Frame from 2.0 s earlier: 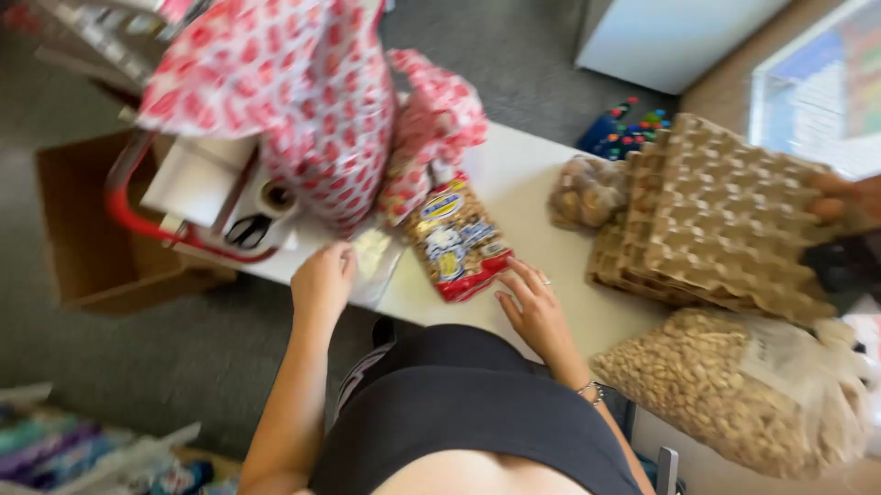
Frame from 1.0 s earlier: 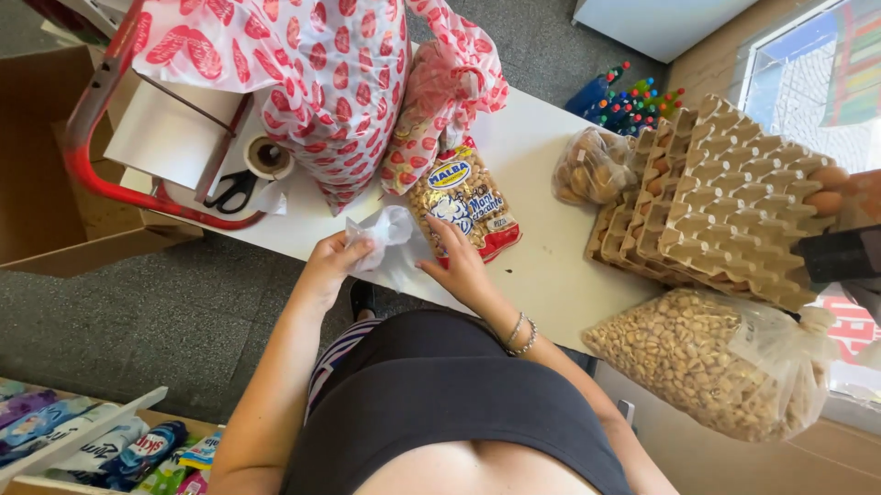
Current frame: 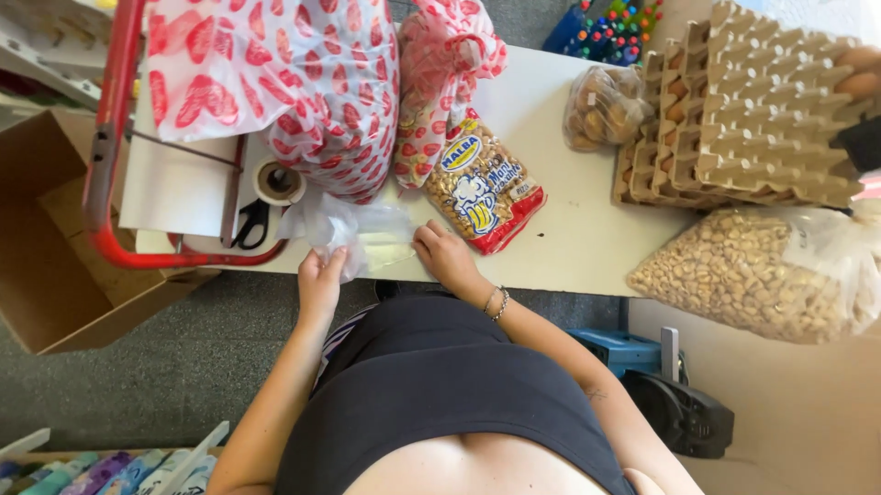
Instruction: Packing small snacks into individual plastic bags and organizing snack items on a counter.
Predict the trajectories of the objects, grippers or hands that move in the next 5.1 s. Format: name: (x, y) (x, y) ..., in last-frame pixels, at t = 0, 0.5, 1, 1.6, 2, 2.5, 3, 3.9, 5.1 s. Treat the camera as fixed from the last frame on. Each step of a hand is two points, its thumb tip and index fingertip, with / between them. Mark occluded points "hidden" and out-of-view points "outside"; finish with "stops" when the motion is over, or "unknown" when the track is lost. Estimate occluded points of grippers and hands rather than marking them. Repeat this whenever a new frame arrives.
bunch of clear plastic bags: (344, 234) (372, 234) (366, 231) (427, 253) (441, 234) (418, 237) (437, 245) (398, 245) (429, 264)
small clear plastic bag: hidden (463, 242) (502, 226) (532, 234) (495, 230) (570, 218) (611, 238) hidden hidden
small clear plastic bag: hidden hidden hidden hidden hidden hidden (480, 190) (610, 195) (597, 233)
left hand: (342, 251)/(339, 251) (394, 248)/(356, 275) (449, 250)/(443, 243) (480, 234)/(478, 232) (470, 191)/(465, 213) (416, 154)/(427, 186) (479, 220)/(477, 186) (409, 180)/(406, 205) (469, 218)/(472, 186)
right hand: (411, 242)/(419, 242) (502, 245)/(522, 218) (554, 229)/(562, 197) (555, 234)/(553, 197) (523, 162)/(511, 176) (632, 205)/(626, 212) (502, 176)/(501, 176) (670, 173)/(645, 199) (461, 246)/(462, 202)

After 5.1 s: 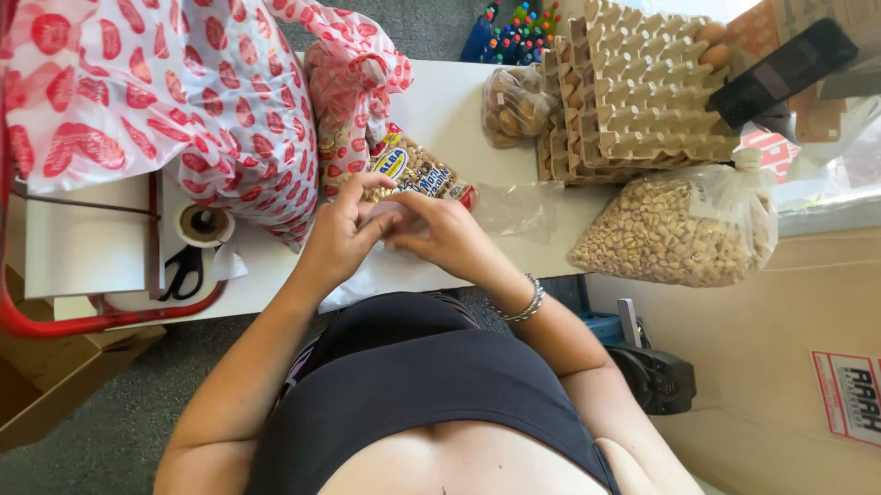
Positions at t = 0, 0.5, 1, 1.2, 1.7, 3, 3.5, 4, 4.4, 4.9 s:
bunch of clear plastic bags: (365, 268) (365, 266) (347, 262) (362, 240) (366, 272) (412, 251) (349, 287) (380, 264) (414, 204) (539, 215)
small clear plastic bag: hidden (465, 189) (559, 170) (512, 203) hidden hidden hidden hidden hidden hidden
small clear plastic bag: hidden hidden hidden hidden hidden hidden (474, 215) (545, 206) (518, 213) hidden
left hand: (395, 216)/(393, 185) (382, 226)/(383, 228) (334, 210)/(339, 232) (341, 191)/(362, 207) (404, 213)/(410, 219) (413, 203)/(405, 229) (396, 227)/(390, 246) (363, 215)/(362, 243) (379, 186)/(379, 190) (506, 231)/(493, 206)
right hand: (391, 244)/(385, 201) (526, 131)/(517, 144) (619, 150)/(593, 165) (563, 181)/(572, 187) (445, 172)/(440, 178) (445, 204)/(430, 189) (550, 164)/(541, 169) (635, 166)/(613, 185) (572, 200)/(588, 199) (560, 240)/(578, 215)

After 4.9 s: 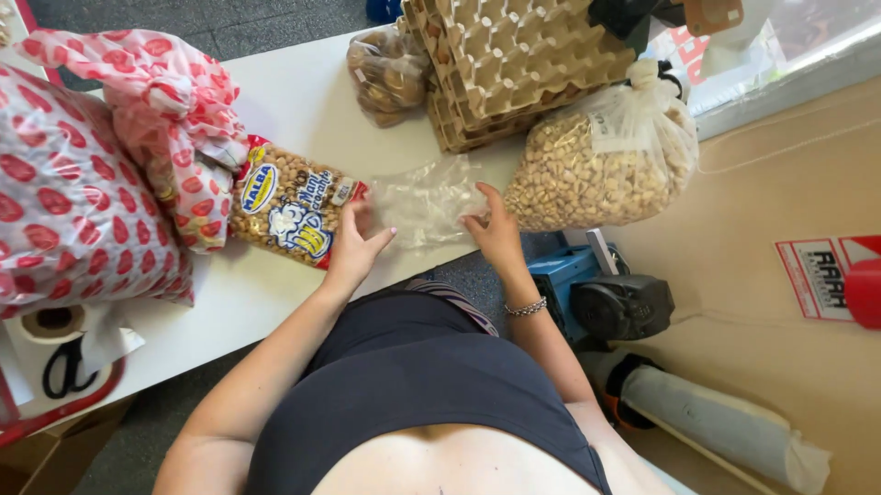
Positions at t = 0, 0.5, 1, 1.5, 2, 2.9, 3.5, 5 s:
red and yellow Malba peanut packet: (293, 203) (293, 203) (293, 203) (320, 217) (373, 208) (387, 189) (408, 220) (397, 210)
bunch of clear plastic bags: (420, 203) (442, 209) (225, 312) (229, 305) (274, 260) (250, 274) stops
left hand: (396, 227)/(377, 202) (445, 216)/(432, 203) (248, 316)/(233, 323) (220, 307)/(174, 327) (268, 301)/(241, 271) (341, 174)/(338, 176) (381, 230)/(390, 219) (390, 198)/(392, 189)
right hand: (464, 217)/(475, 184) (461, 202)/(466, 163) (366, 195)/(374, 168) (352, 211)/(375, 198) (399, 210)/(423, 208) (411, 205)/(427, 172) (450, 198)/(435, 193) (406, 217)/(403, 174)

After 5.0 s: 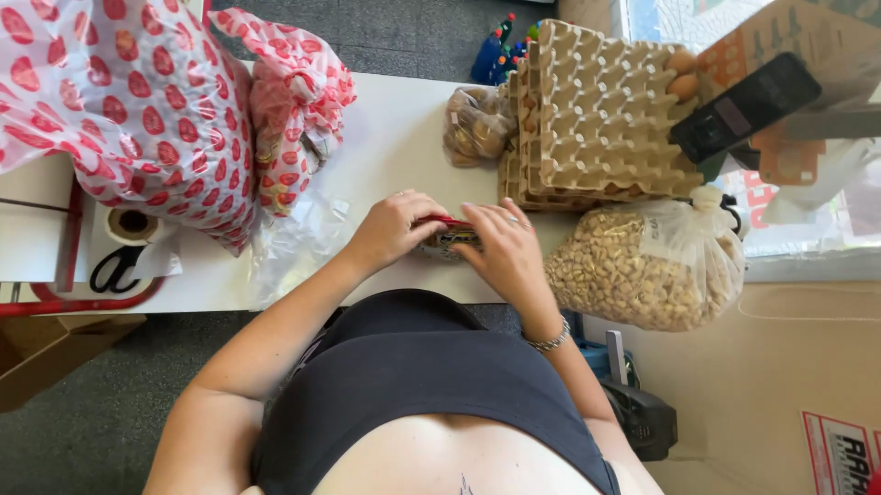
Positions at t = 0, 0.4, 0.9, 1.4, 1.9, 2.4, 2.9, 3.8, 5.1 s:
red and yellow Malba peanut packet: (449, 237) (444, 244) (431, 243) (430, 244) (427, 244) (450, 243) (484, 230) (454, 242) (427, 243)
black-handled scissors: (118, 265) (118, 265) (118, 265) (120, 251) (145, 356) (441, 232) (448, 219) (494, 245) (455, 243)
left hand: (445, 226)/(449, 219) (447, 226)/(449, 223) (124, 270)/(140, 275) (127, 256)/(126, 254) (123, 371)/(141, 367) (417, 234)/(427, 233) (429, 232)/(445, 217) (427, 226)/(429, 223) (423, 222)/(424, 223)
right hand: (451, 247)/(463, 209) (447, 228)/(451, 221) (465, 231)/(468, 228) (464, 234)/(464, 233) (461, 233)/(460, 230) (462, 228)/(465, 225) (426, 256)/(432, 238) (527, 276)/(518, 233) (477, 259)/(476, 236)

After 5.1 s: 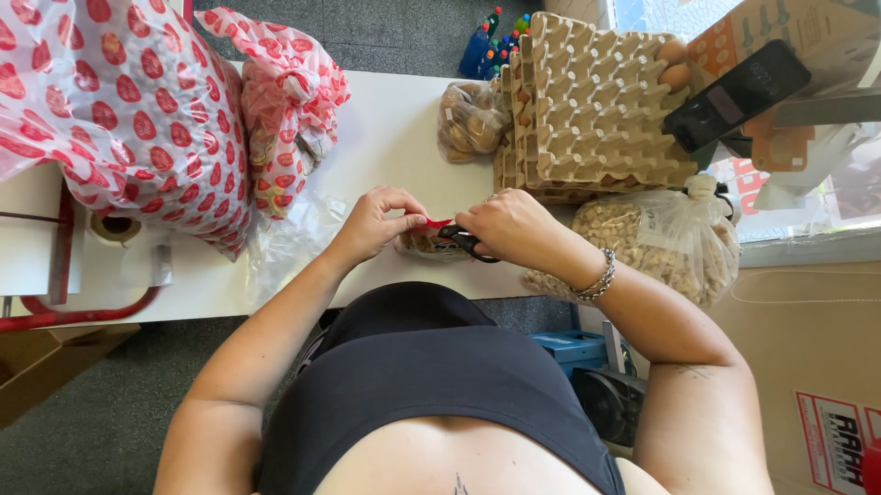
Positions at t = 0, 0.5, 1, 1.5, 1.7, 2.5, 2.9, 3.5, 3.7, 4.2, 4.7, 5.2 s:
red and yellow Malba peanut packet: (431, 239) (440, 251) (446, 239) (446, 233) (466, 217) (500, 201) (482, 198) (480, 206) (483, 205) (476, 206) (477, 208) (488, 208)
black-handled scissors: (460, 238) (429, 252) (452, 240) (470, 218) (493, 201) (608, 119) stops
red packet corner piece: hidden (415, 208) (455, 183) (464, 177) stops
left hand: (427, 218)/(428, 219) (417, 197)/(417, 198) (443, 183)/(447, 166) (442, 262)/(439, 186) (466, 243)/(470, 183) (468, 224)/(471, 160) (470, 226)/(472, 168) (468, 225)/(466, 181) (468, 224)/(465, 178) (446, 221)/(435, 174) (445, 216)/(445, 186) (465, 207)/(466, 180)
right hand: (481, 253)/(479, 230) (465, 247)/(452, 240) (478, 248)/(468, 222) (492, 225)/(489, 202) (510, 211)/(513, 183) (567, 199)/(564, 202) (503, 177)/(501, 173) (477, 190)/(471, 181) (477, 185)/(471, 181) (482, 185)/(477, 177) (477, 180)/(476, 176) (471, 201)/(473, 182)

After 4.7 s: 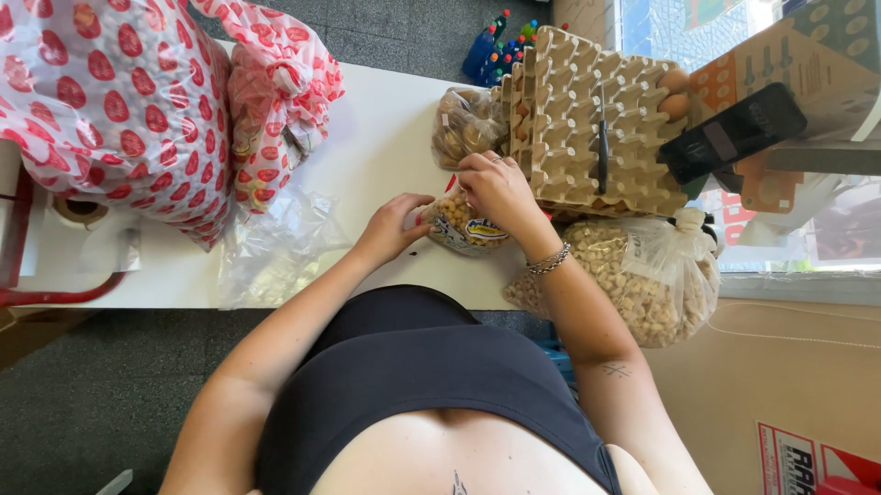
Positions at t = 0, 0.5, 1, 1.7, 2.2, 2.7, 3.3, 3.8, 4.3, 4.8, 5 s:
red and yellow Malba peanut packet: (465, 224) (475, 226) (474, 226) (468, 225) (466, 225) (500, 222) stops
bunch of clear plastic bags: (279, 247) (279, 247) (279, 247) (279, 247) (289, 244) (248, 257) stops
small clear plastic bag: hidden hidden hidden hidden hidden (320, 243) (350, 226) (370, 213) (383, 216) (401, 194) (379, 205)
pinch of peanuts: hidden hidden hidden hidden hidden (400, 229) (377, 246) (390, 235) (560, 453) hidden hidden
left hand: (432, 228)/(435, 198) (453, 221)/(457, 193) (456, 220)/(452, 195) (422, 228)/(423, 200) (266, 266)/(225, 242) (303, 216)/(288, 230) (352, 225)/(347, 200) (356, 231)/(355, 217) (368, 223)/(368, 225) (381, 205)/(383, 210) (365, 199)/(368, 209)
right hand: (468, 195)/(467, 190) (459, 216)/(463, 196) (459, 217)/(462, 199) (464, 202)/(469, 187) (479, 199)/(486, 187) (398, 244)/(399, 225) (378, 267)/(376, 252) (391, 253)/(392, 235) (597, 463)/(529, 428) (491, 380)/(435, 324) (381, 266)/(387, 225)

